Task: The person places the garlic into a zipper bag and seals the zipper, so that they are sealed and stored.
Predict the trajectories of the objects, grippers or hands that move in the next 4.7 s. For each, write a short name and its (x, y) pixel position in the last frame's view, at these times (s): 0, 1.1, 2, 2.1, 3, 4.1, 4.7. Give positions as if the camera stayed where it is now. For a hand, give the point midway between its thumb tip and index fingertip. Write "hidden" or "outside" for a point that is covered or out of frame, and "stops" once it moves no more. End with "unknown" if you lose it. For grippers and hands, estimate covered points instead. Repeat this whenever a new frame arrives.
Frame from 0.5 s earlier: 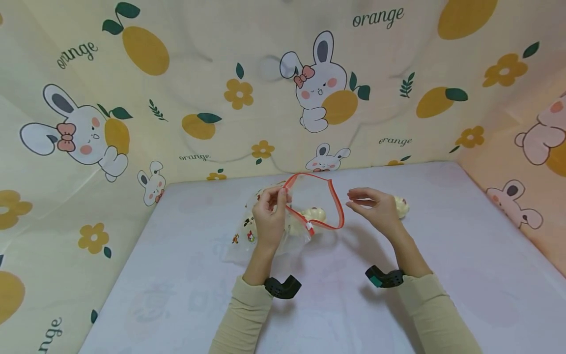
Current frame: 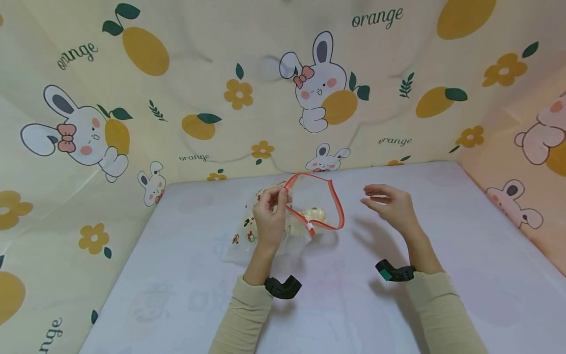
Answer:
white garlic bulb with purple streaks: (395, 208) (395, 208) (395, 206) (396, 206) (405, 203) stops
right hand: (368, 194) (388, 193) (396, 196) (398, 197) (407, 198) (411, 200) (411, 200)

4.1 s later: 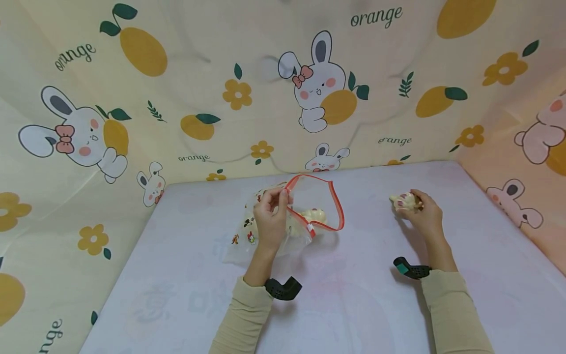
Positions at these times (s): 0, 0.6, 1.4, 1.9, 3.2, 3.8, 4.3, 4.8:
white garlic bulb with purple streaks: (405, 203) (405, 203) (403, 200) (400, 199) (393, 195) (390, 191) (388, 189) (384, 188)
right hand: (411, 199) (411, 200) (409, 197) (405, 197) (399, 192) (395, 189) (395, 186) (390, 186)

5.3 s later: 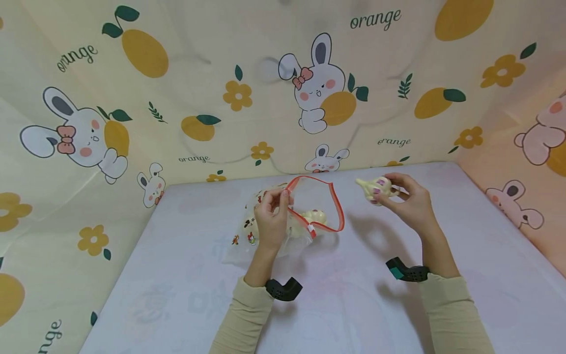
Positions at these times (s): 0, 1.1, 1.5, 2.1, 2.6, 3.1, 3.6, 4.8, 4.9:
white garlic bulb with purple streaks: (378, 190) (371, 189) (369, 191) (367, 190) (360, 194) (352, 197) (348, 199) (338, 204) (337, 205)
right hand: (384, 187) (377, 188) (376, 188) (375, 188) (367, 192) (361, 194) (357, 197) (346, 200) (345, 201)

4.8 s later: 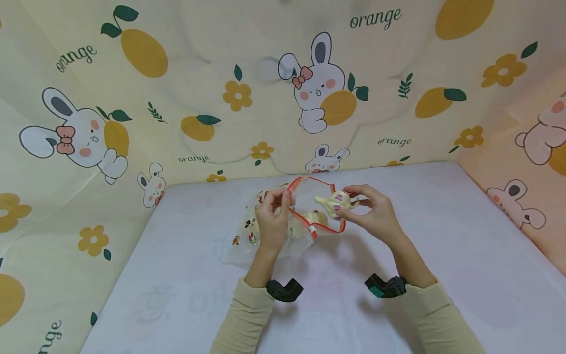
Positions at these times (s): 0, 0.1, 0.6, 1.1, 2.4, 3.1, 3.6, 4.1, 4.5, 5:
white garlic bulb with purple streaks: (338, 205) (337, 205) (332, 205) (326, 209) (320, 211) (308, 213) (309, 216) hidden hidden hidden
right hand: (346, 200) (345, 201) (340, 203) (335, 205) (327, 209) (325, 217) (327, 214) (333, 210) (335, 214) (342, 218)

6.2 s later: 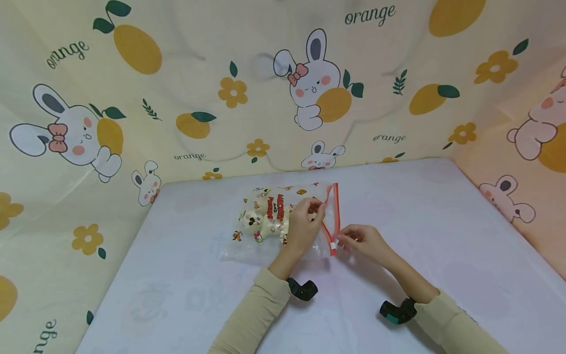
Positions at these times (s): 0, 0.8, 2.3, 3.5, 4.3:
left hand: (329, 205) (331, 219) (343, 285) (344, 267) (346, 268)
right hand: (343, 240) (345, 252) (345, 267) stops

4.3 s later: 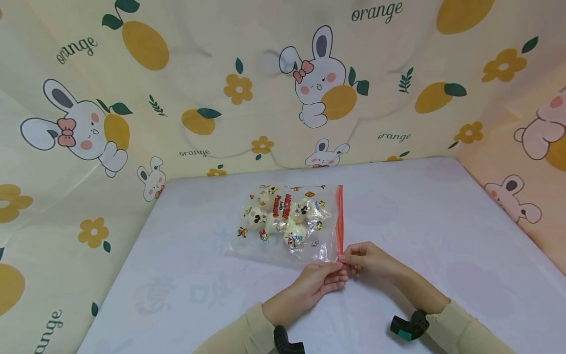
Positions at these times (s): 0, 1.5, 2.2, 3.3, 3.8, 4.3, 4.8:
right hand: (348, 263) (346, 262) (344, 256) (346, 255) (344, 251) (346, 243) (347, 240)

